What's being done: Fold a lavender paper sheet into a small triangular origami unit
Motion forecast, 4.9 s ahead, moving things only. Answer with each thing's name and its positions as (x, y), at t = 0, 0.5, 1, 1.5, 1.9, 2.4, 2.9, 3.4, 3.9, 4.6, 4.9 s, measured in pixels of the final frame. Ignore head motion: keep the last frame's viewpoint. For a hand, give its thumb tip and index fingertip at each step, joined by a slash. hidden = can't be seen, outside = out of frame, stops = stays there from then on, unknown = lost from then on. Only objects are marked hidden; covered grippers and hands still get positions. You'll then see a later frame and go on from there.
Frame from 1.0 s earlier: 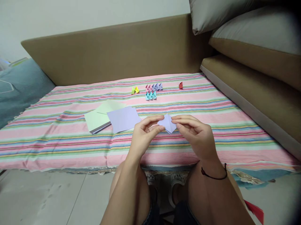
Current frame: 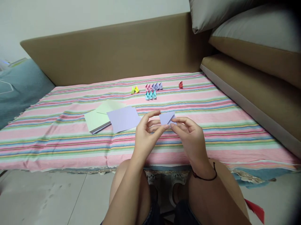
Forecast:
folded lavender paper: (167, 119) (166, 122) (158, 123) (159, 128) (165, 134) (167, 130) (165, 126) (167, 127) (167, 130) stops
left hand: (168, 126)/(161, 115) (164, 124)/(163, 122) (156, 120)/(153, 115) (158, 122)/(157, 117) (166, 125)/(165, 123) (174, 131)/(170, 131) (170, 127)/(165, 123) (166, 124)/(165, 121) (170, 125)/(165, 124) (166, 123)/(155, 126) (165, 123)/(154, 126)
right hand: (171, 124)/(173, 121) (173, 125)/(179, 108) (167, 132)/(163, 114) (163, 138)/(158, 125) (171, 128)/(169, 129) (173, 125)/(173, 126) (173, 127)/(173, 128) (173, 127)/(174, 127) (171, 128)/(174, 130) (166, 129)/(166, 131) (169, 127)/(166, 130)

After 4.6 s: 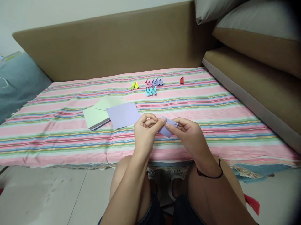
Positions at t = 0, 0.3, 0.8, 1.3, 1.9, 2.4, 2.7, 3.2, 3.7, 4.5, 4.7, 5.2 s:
folded lavender paper: (167, 128) (166, 128) (166, 128) (166, 128) (165, 127) (164, 125) (166, 125) (169, 124) (172, 123) (171, 123) (172, 123) (178, 129)
left hand: (166, 119)/(155, 122) (165, 119)/(154, 122) (165, 119)/(155, 122) (166, 120)/(156, 122) (164, 119)/(156, 119) (170, 125)/(160, 118) (172, 125)/(165, 119) (166, 120)/(164, 116) (167, 122)/(165, 121) (165, 121)/(163, 117) (168, 122)/(166, 122) (175, 133)/(173, 117)
right hand: (166, 125)/(167, 128) (170, 123)/(167, 126) (164, 127)/(168, 132) (165, 126)/(167, 129) (170, 123)/(171, 128) (169, 122)/(170, 126) (171, 123)/(173, 128) (173, 122)/(175, 115) (177, 120)/(177, 116) (177, 122)/(174, 116) (176, 123)/(176, 118) (179, 121)/(176, 119)

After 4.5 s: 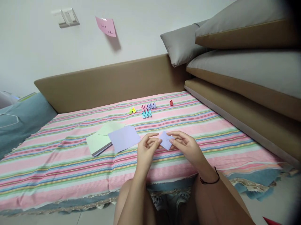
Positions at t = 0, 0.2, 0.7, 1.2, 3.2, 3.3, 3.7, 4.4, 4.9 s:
folded lavender paper: (166, 141) (167, 141) (172, 145) (175, 149) hidden hidden hidden (166, 148) (159, 137)
left hand: (161, 139)/(159, 136) (163, 140)/(162, 140) (170, 149)/(167, 135) (172, 150)/(170, 143) (155, 148)/(158, 149) (156, 148)/(159, 149) (155, 148)/(158, 149) (154, 137)/(158, 135) (158, 136)/(155, 135)

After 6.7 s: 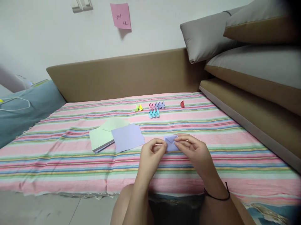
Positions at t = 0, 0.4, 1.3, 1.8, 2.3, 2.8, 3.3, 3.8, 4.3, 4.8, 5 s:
folded lavender paper: (172, 144) (174, 151) (174, 141) (175, 142) (176, 143) (177, 144) (180, 146) (181, 147) (180, 145) (181, 150) (177, 148)
left hand: (168, 143)/(167, 146) (167, 151)/(174, 141) (169, 147)/(171, 145) (171, 149)/(169, 136) (171, 149)/(172, 137) (174, 149)/(175, 138) (175, 146)/(176, 140) (175, 145)/(176, 142) (175, 146)/(178, 143) (180, 147)/(179, 144) (181, 147)/(176, 143)
right hand: (176, 143)/(176, 141) (175, 144)/(175, 133) (180, 145)/(179, 143) (181, 145)/(182, 144) (178, 148)/(175, 144) (179, 146)/(177, 147) (180, 143)/(180, 145) (179, 142)/(183, 137) (179, 143)/(180, 141) stops

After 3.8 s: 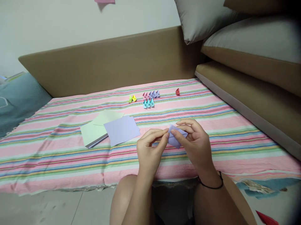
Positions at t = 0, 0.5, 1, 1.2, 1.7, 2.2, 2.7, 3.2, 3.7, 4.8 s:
folded lavender paper: (176, 136) (175, 135) (175, 139) (171, 137) (171, 137) (173, 137) (169, 139) (167, 137) stops
left hand: (169, 135)/(171, 131) (169, 135)/(172, 133) (174, 137)/(173, 133) (176, 136)/(170, 133) (170, 134)/(169, 131) (169, 135)/(166, 129) (169, 136)/(166, 138) (164, 133)/(164, 136) stops
right hand: (173, 131)/(177, 125) (173, 132)/(174, 130) (175, 129)/(174, 131) (173, 128)/(173, 130) (174, 127)/(173, 128) (175, 127)/(173, 129) (165, 136)/(164, 131) (166, 134)/(167, 130) (171, 130)/(167, 130) (166, 135)/(166, 136)

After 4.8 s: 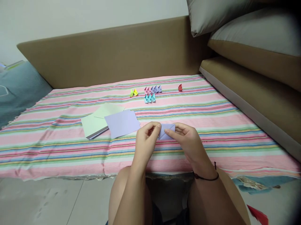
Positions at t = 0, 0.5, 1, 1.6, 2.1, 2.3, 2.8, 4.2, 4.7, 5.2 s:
folded lavender paper: (166, 131) (169, 128) (171, 126) (166, 131) (161, 128) (162, 127) (160, 125) (165, 132) (167, 130) (170, 130)
left hand: (162, 126)/(164, 132) (169, 129)/(168, 127) (167, 134)/(167, 125) (164, 127)/(162, 129) (158, 123)/(160, 123) (157, 122)/(161, 118) (159, 125)/(154, 119) (163, 129)/(162, 125) (168, 131)/(168, 133) (167, 134)/(169, 131)
right hand: (167, 129)/(166, 130) (168, 127)/(169, 126) (171, 124)/(171, 123) (171, 125)/(172, 133) (166, 128)/(159, 126) (159, 135)/(157, 123) (165, 136)/(162, 126) (171, 138)/(167, 125) (173, 132)/(171, 132) (175, 135)/(174, 127)

